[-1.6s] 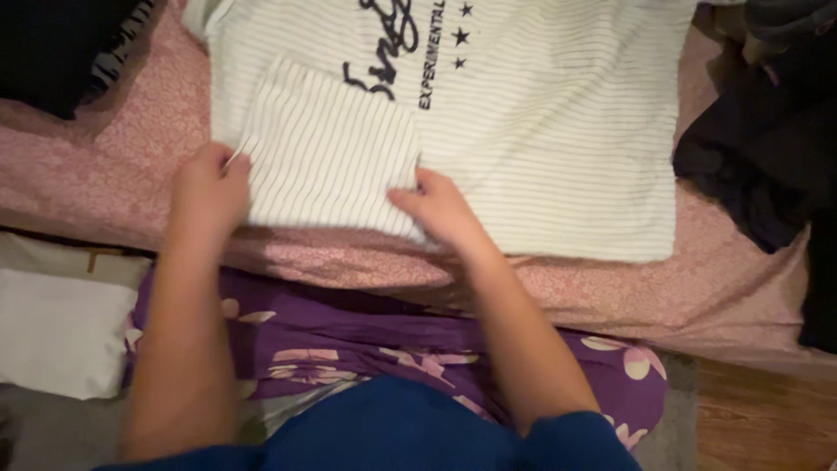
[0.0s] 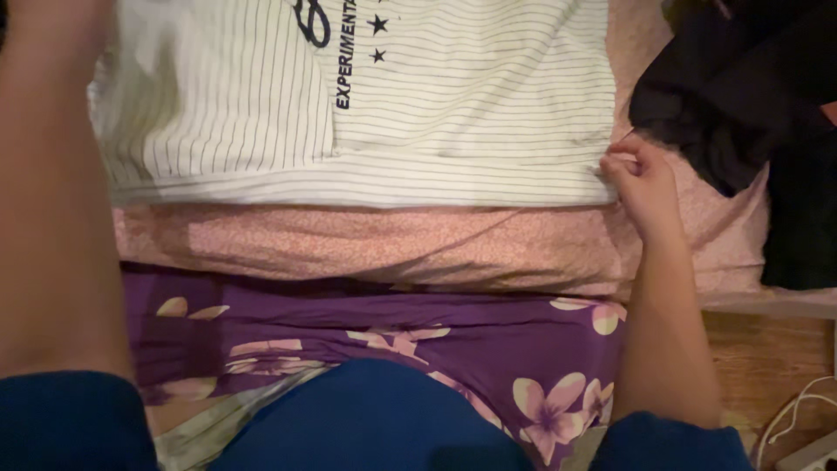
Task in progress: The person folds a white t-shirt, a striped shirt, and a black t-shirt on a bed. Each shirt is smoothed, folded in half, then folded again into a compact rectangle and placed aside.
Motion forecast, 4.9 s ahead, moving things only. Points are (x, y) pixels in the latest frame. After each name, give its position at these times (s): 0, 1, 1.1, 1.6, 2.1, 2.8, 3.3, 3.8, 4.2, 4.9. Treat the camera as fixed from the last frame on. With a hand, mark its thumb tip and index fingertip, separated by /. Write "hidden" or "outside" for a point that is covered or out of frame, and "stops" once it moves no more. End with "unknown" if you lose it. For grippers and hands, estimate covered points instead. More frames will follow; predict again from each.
white pinstriped t-shirt with black lettering: (360, 79) (347, 96) (352, 99) (371, 111) (367, 104) (378, 106) (378, 106) (367, 104) (372, 105) (362, 114)
right hand: (611, 170)/(609, 160) (605, 203)/(604, 212) (609, 205)/(604, 211) (604, 223)/(611, 230) (602, 212)/(625, 206) (345, 122)/(334, 142) (323, 178)/(326, 161) (343, 164)/(347, 132) (293, 214)/(290, 161) (538, 238)/(545, 199)

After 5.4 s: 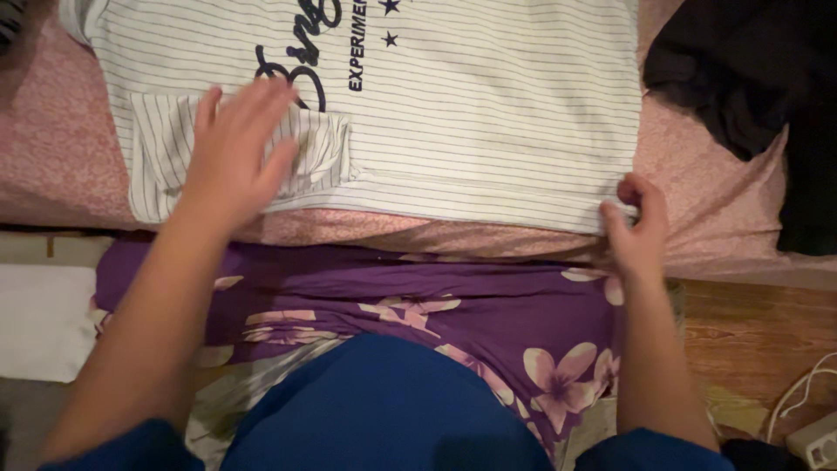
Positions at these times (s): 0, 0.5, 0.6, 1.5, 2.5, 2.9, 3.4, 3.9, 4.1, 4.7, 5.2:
white pinstriped t-shirt with black lettering: (373, 89) (378, 89) (377, 90) (369, 91) (371, 93) (381, 48) (381, 33) (393, 46) (393, 32) (365, 46) (377, 57)
left hand: (305, 160)/(297, 108) (332, 181)/(329, 145) (324, 184)/(320, 144) (152, 133)/(132, 116) (146, 176)/(161, 163) (143, 71)/(128, 61) (116, 38)/(114, 35) (114, 55)/(105, 61) (120, 56)/(106, 57) (333, 108)/(312, 56) (252, 131)/(217, 83)
right hand: (608, 208)/(626, 183) (603, 216)/(602, 207) (599, 221)/(597, 216) (596, 204)/(621, 192) (644, 217)/(633, 208) (643, 130)/(636, 124) (660, 98)/(656, 96) (645, 104)/(643, 114) (642, 104)/(645, 108) (440, 112)/(463, 53) (531, 129)/(568, 87)

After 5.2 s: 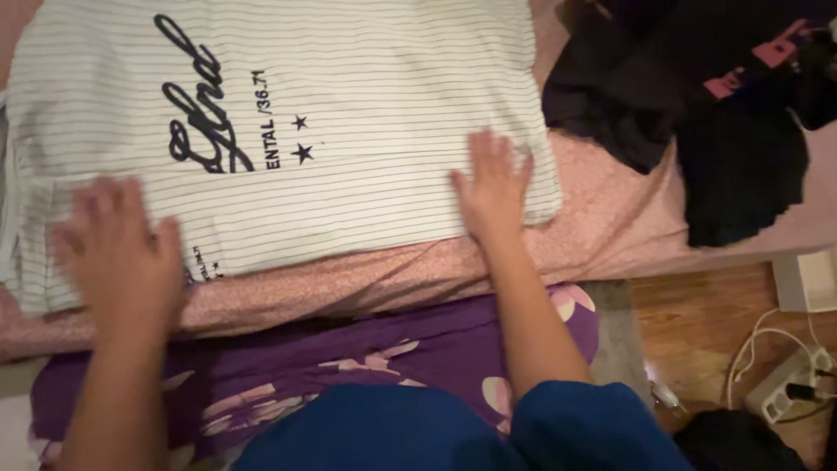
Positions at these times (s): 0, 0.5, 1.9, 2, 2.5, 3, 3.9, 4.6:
white pinstriped t-shirt with black lettering: (288, 137) (276, 133) (240, 116) (240, 116) (240, 116) (256, 64) (259, 47) (261, 55)
left hand: (175, 222)/(133, 182) (151, 228)/(103, 198) (123, 199)/(78, 158) (118, 193)/(74, 155) outside outside outside outside
right hand: (450, 172)/(475, 131) (526, 155)/(554, 130) unknown

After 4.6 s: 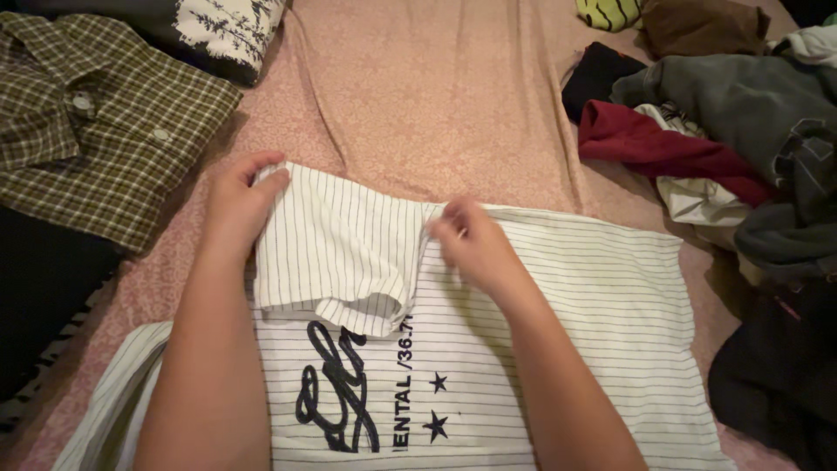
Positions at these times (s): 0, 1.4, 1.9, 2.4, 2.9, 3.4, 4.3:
white pinstriped t-shirt with black lettering: (438, 347) (436, 346) (437, 351) (441, 349) (423, 352) (421, 356) (425, 347)
left hand: (286, 183)/(283, 158) (268, 170)/(264, 156) (269, 203)/(260, 161) (295, 238)/(263, 159) (407, 347)/(414, 261) (366, 327)/(377, 313) (370, 230)/(362, 185)
right hand: (431, 241)/(433, 232) (403, 282)/(409, 249) (413, 290)/(408, 284) (432, 229)/(439, 191) (595, 245)/(600, 231) (676, 284)/(677, 272) (520, 263)/(524, 224)

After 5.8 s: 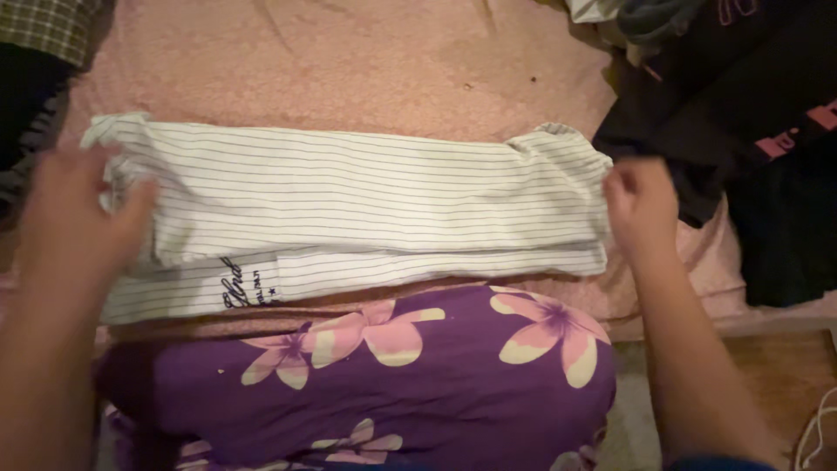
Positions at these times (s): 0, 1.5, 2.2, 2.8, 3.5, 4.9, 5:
white pinstriped t-shirt with black lettering: (360, 216) (350, 199) (350, 196) (345, 198) (338, 191) (314, 195) (297, 198)
left hand: (155, 191)/(121, 159) (136, 185)/(118, 182) (158, 208)/(145, 194) (151, 202)/(110, 178) (241, 126)/(193, 80) (278, 140)/(285, 123) (281, 140)/(290, 126)
right hand: (604, 176)/(615, 175) (596, 108)/(597, 118) (611, 160)/(601, 156) (617, 145)/(612, 137) (418, 123)/(450, 59) (437, 169)/(435, 144) (426, 162)/(423, 150)

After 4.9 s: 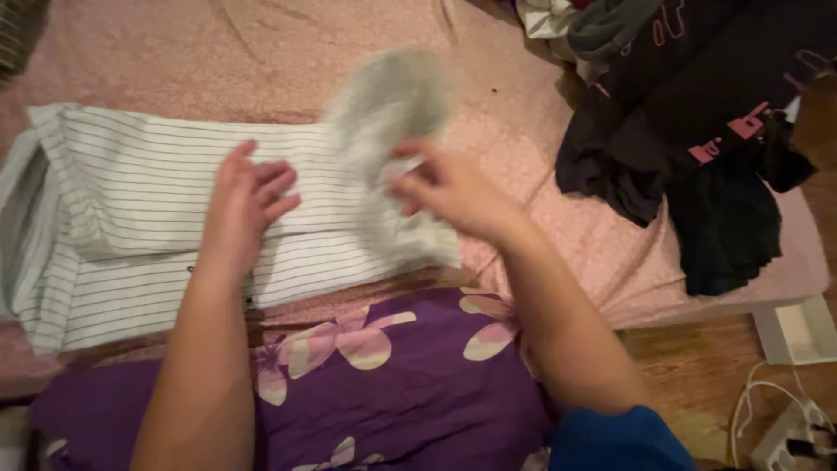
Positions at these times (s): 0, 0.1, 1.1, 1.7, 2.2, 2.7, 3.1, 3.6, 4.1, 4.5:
white pinstriped t-shirt with black lettering: (281, 216) (262, 218) (220, 210) (229, 208) (223, 214) (222, 214) (214, 218) stops
left hand: (240, 158)/(246, 140) (243, 158)/(251, 142) (352, 236)/(337, 209) (334, 190)/(329, 163) (321, 197)/(322, 171) (313, 210)/(322, 199) (304, 182)/(295, 205) (247, 195)/(271, 187) (381, 256)/(377, 168) (365, 246)/(381, 220)
right hand: (404, 187)/(402, 161) (394, 180)/(390, 167) (379, 221)/(360, 196) (374, 209)/(359, 189) (384, 211)/(363, 211) (375, 211)/(354, 205) (342, 215)/(329, 187) (403, 196)/(399, 196) (322, 224)/(310, 214) (345, 192)/(333, 193)

